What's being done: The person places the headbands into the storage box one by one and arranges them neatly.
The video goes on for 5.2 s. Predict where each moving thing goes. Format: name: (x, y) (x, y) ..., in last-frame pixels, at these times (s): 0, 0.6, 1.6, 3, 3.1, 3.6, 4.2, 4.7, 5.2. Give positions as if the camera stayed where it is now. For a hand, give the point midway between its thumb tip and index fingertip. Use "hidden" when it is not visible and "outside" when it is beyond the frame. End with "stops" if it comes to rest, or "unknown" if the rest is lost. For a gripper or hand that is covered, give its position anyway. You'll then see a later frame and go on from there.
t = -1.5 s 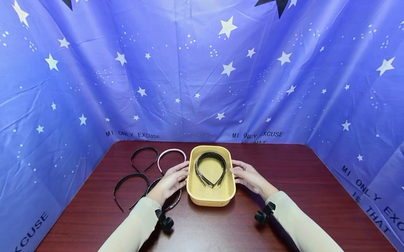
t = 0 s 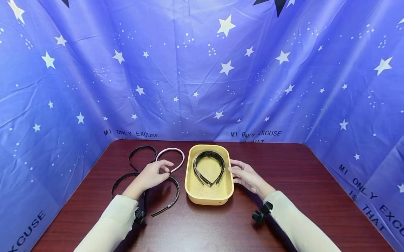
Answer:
dark patterned headband: (162, 194) (162, 194) (162, 194) (162, 187) (163, 186) (168, 179) (181, 168) (193, 163) (203, 169)
left hand: (173, 170) (161, 173) (157, 182) (157, 172) (158, 171) (160, 165) (169, 157) (181, 153) (193, 158)

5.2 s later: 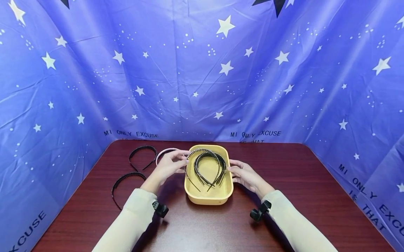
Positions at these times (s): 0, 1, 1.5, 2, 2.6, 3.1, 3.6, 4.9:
dark patterned headband: (203, 169) (209, 177) (209, 180) stops
left hand: (192, 158) (202, 165) (203, 167) (201, 169) (201, 169) (195, 166) (182, 163) (129, 169)

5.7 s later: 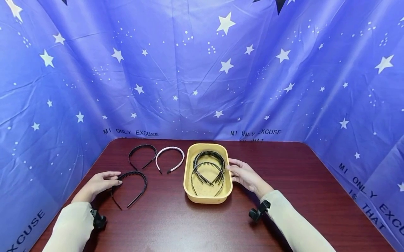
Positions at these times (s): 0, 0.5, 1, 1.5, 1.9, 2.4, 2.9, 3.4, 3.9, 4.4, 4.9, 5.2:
black toothed headband: (129, 188) (128, 189) (130, 187) (132, 186) (133, 182) (140, 177) (152, 169) (166, 161) (179, 160) (193, 164) (202, 167) (205, 170)
left hand: (121, 179) (121, 180) (123, 178) (126, 176) (126, 171) (133, 164) (143, 157) (156, 150) (169, 147) (183, 150) (193, 153) (197, 157)

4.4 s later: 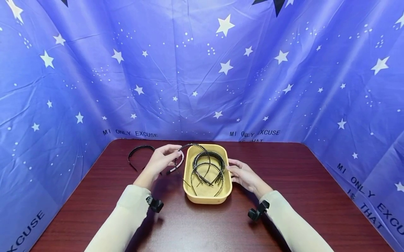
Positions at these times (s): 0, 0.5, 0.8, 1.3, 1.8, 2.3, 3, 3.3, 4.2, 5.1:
black toothed headband: (193, 164) (201, 167) (205, 170) (208, 175) (208, 177) stops
left hand: (183, 150) (192, 153) (197, 157) (201, 163) (202, 164) (202, 165) (201, 166) (202, 165) (191, 158) (173, 148)

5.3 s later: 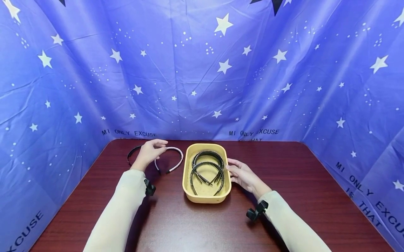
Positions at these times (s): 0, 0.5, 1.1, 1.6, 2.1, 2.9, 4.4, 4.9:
left hand: (168, 147) (163, 149) (162, 151) (162, 154) (161, 156) (159, 156) (156, 151) (155, 149)

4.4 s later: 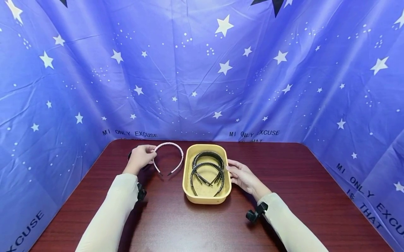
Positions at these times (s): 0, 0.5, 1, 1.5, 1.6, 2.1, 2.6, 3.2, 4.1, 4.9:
pale pink headband: (168, 158) (167, 157) (169, 155) (177, 155) (179, 155) (189, 158) (196, 163) (204, 168) (207, 177) (207, 178)
left hand: (157, 152) (156, 149) (157, 147) (165, 147) (167, 148) (177, 150) (186, 153) (193, 159) (196, 166) (198, 167)

